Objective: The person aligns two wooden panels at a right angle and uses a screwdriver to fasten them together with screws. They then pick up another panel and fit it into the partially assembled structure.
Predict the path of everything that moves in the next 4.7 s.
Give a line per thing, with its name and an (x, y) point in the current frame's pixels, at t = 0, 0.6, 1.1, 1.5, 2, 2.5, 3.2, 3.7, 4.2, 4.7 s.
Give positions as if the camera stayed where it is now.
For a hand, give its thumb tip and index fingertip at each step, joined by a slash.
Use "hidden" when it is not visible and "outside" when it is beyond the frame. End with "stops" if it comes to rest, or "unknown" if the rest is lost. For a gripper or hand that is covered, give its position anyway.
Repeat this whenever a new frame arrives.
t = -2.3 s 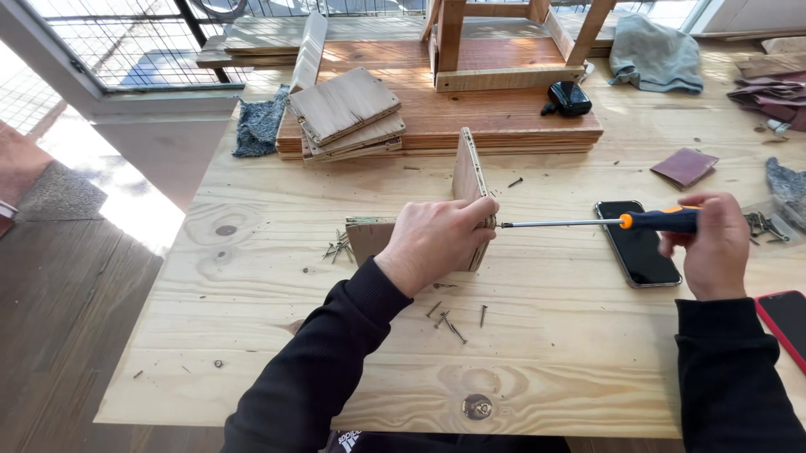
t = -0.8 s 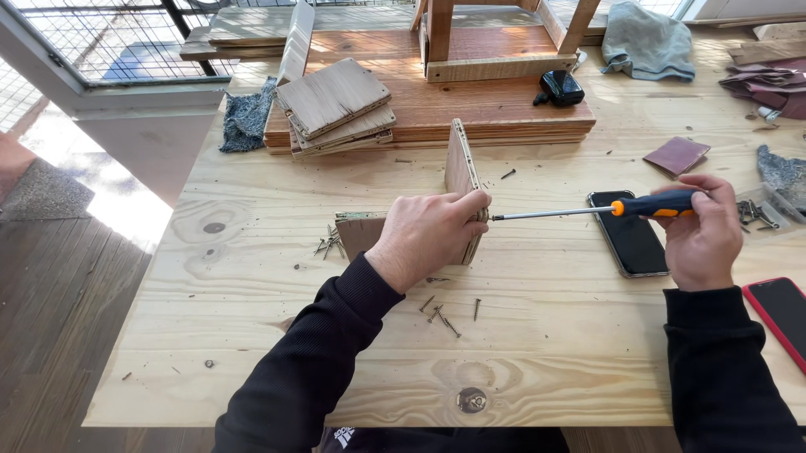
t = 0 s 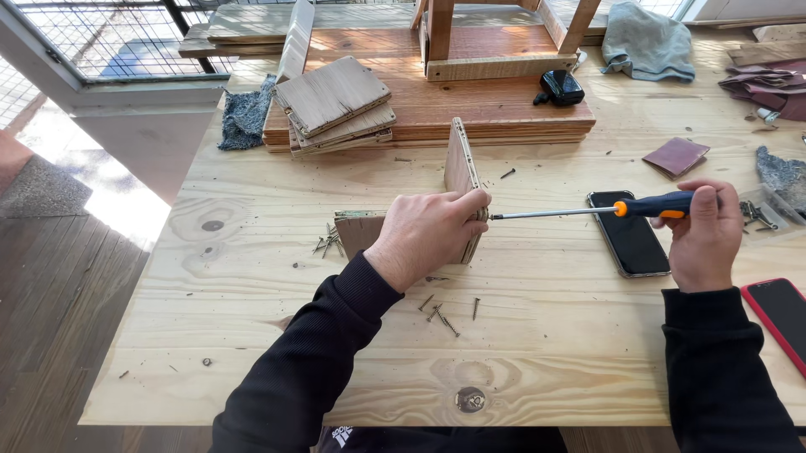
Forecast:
right hand: (709, 184)/(687, 189) (695, 190)/(687, 188) (689, 208)/(680, 191) (697, 200)/(689, 189) (688, 209)/(685, 191) (703, 188)/(680, 191) (693, 203)/(676, 187) (698, 187)/(686, 193) (684, 199)/(679, 195) (707, 186)/(688, 191)

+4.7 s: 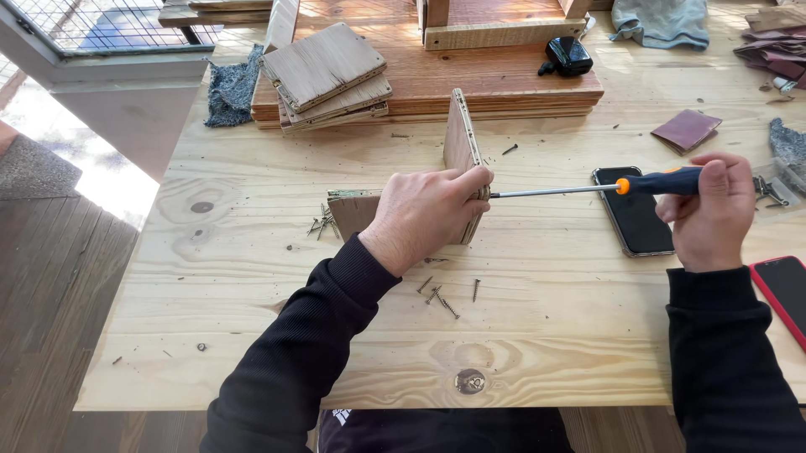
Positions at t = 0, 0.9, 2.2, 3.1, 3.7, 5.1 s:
plywood panel with green-stained edge: (366, 213) (365, 212) (369, 214) (370, 214) (371, 214) (402, 215)
left hand: (486, 206)/(473, 189) (488, 207)/(476, 187) (484, 205)/(484, 170) (485, 204)/(482, 174) (484, 203)/(484, 173) (494, 292)/(491, 302)
right hand: (721, 160)/(699, 167) (702, 169)/(687, 168) (714, 168)/(694, 173) stops

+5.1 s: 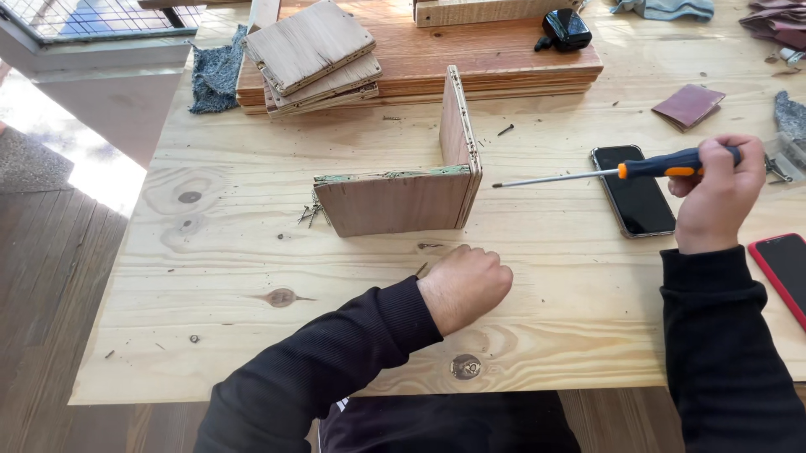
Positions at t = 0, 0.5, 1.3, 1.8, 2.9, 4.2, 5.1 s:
screwdriver with blue and orange handle: (620, 171) (643, 202) (657, 203) (662, 201) (607, 187) (596, 193) (603, 193)
plywood panel with green-stained edge: (394, 203) (394, 203) (394, 203) (394, 203) (363, 200) stops
metal screw: hidden hidden hidden (523, 234) (480, 214) (473, 226) (476, 228)
left hand: (489, 278)/(486, 289) (482, 255)/(494, 260) (514, 253)/(524, 245) (520, 252)/(531, 242) (488, 177)/(477, 140) (488, 181)/(476, 149) (491, 182)/(483, 154)
right hand: (715, 142)/(713, 147) (723, 155)/(718, 158) (755, 156)/(746, 160) (762, 159)/(747, 163) (688, 155)/(681, 166) (679, 156)/(671, 165) (680, 157)/(671, 167)

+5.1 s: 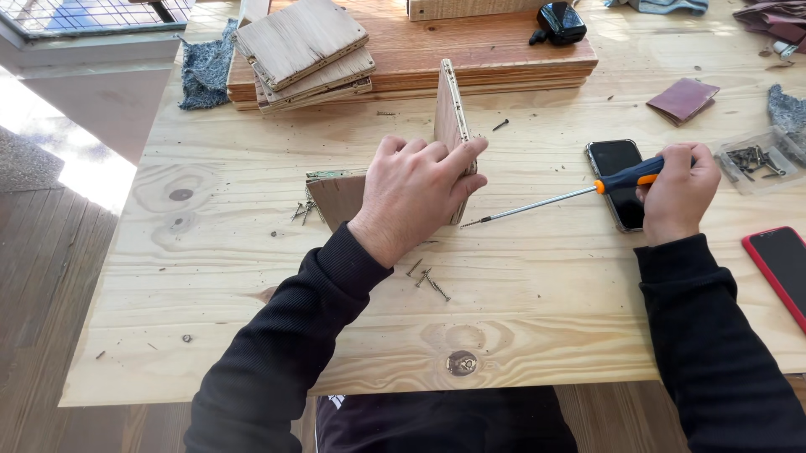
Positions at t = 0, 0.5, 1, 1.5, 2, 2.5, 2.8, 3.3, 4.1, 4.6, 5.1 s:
screwdriver with blue and orange handle: (597, 187) (593, 183) (580, 185) (580, 184) (576, 188) (576, 187) (576, 188) (585, 185) (573, 190) (575, 192) (569, 209)
plywood panel with green-stained edge: (355, 196) (328, 181) (327, 180) (328, 181) (328, 179) stops
metal screw: (471, 224) (465, 213) (456, 217) (457, 215) (453, 219) (454, 215) (454, 215) (457, 214) (452, 220) stops
left hand: (485, 177)/(476, 148) (460, 181)/(460, 157) stops
right hand: (673, 150)/(664, 160) (670, 151)/(662, 161) (656, 152)/(650, 159) (658, 152)/(651, 158) (656, 152)/(648, 157) (659, 152)/(655, 159) (658, 153)/(654, 159) (667, 153)/(660, 161) (652, 153)/(648, 162) (653, 156)/(650, 170) (639, 179)/(637, 199)

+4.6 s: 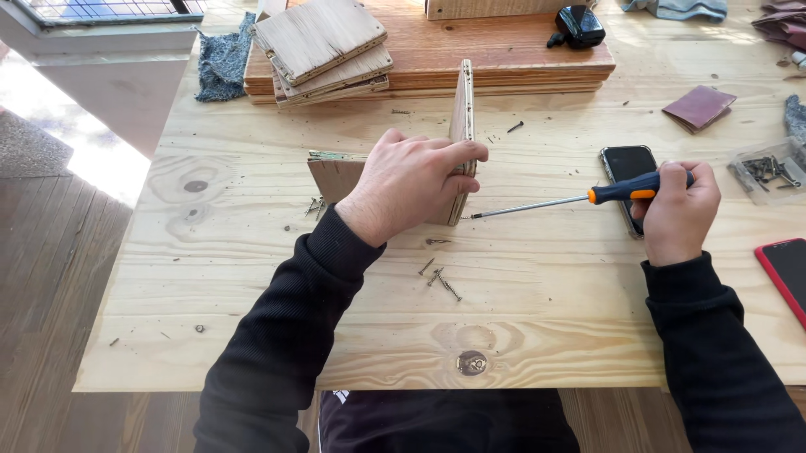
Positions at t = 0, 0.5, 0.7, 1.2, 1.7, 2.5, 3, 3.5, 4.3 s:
screwdriver with blue and orange handle: (591, 196) (583, 213) (581, 216) (580, 223) stops
right hand: (672, 163)/(668, 176) (656, 185)/(653, 204) (655, 210)/(643, 205) (654, 201)/(654, 214) (655, 227)/(661, 209) (653, 229)/(652, 210) (656, 204)/(652, 206) (650, 203)/(650, 211) (649, 205)/(649, 209)

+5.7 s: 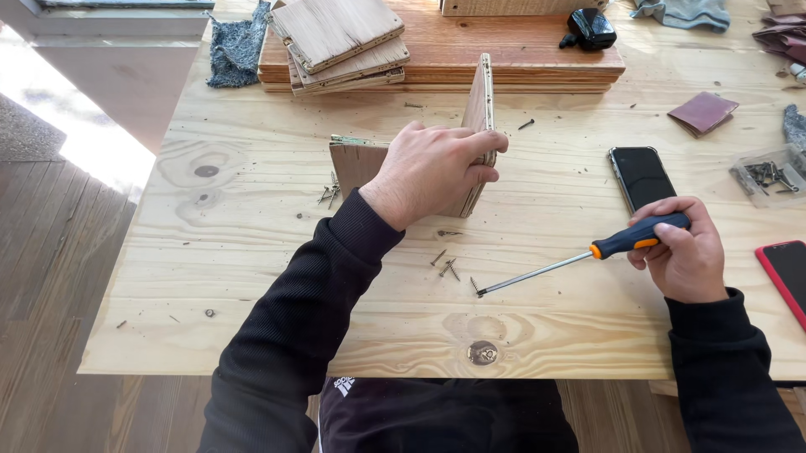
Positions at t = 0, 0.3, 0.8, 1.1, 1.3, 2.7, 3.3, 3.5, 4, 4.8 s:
screwdriver with blue and orange handle: (594, 252) (608, 236) (641, 211) (645, 210) (646, 209) (637, 209) (632, 206) (628, 206) (629, 206) (618, 204)
plywood panel with green-stained edge: (370, 165) (371, 165) (393, 173) (393, 173) (393, 173) (393, 173) (373, 167) stops
metal screw: (475, 286) (485, 266) (521, 212) (524, 204) (521, 199) hidden (499, 189) (496, 190) stops
left hand: (501, 173)/(498, 148) (500, 173)/(499, 148) (522, 256)/(516, 201) (522, 212)/(510, 211) (518, 205)/(509, 203) (525, 216)/(509, 193) (516, 160)/(486, 132) (517, 164)/(487, 134) (517, 167)/(487, 134) (510, 177)/(494, 125)
right hand: (660, 229)/(663, 214) (677, 223)/(683, 210) (712, 210)/(712, 204) (717, 210)/(717, 204) (717, 211)/(717, 205) (711, 207)/(713, 202) (708, 208)/(711, 205) (703, 208)/(708, 204) (705, 209)/(707, 205) (697, 197)/(696, 200)

